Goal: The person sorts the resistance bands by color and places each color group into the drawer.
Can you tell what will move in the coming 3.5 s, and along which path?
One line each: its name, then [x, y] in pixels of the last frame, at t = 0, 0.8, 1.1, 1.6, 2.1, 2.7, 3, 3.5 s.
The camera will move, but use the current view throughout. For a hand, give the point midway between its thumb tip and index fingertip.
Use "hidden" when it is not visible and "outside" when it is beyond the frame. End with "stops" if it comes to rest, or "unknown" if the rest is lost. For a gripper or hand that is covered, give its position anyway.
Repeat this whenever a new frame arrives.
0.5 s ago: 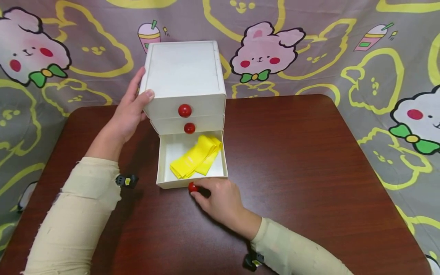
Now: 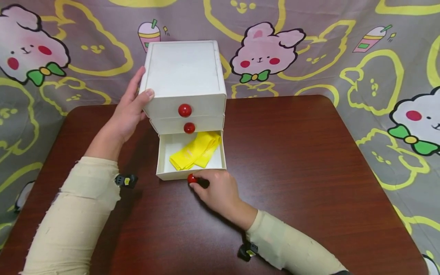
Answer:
white plastic drawer with red knob: [191, 160] [191, 153] [190, 151] [190, 147] [189, 142] stops
right hand: [190, 181] [189, 167] [189, 163] [190, 155] [190, 147] [190, 142] [190, 141] [193, 144]

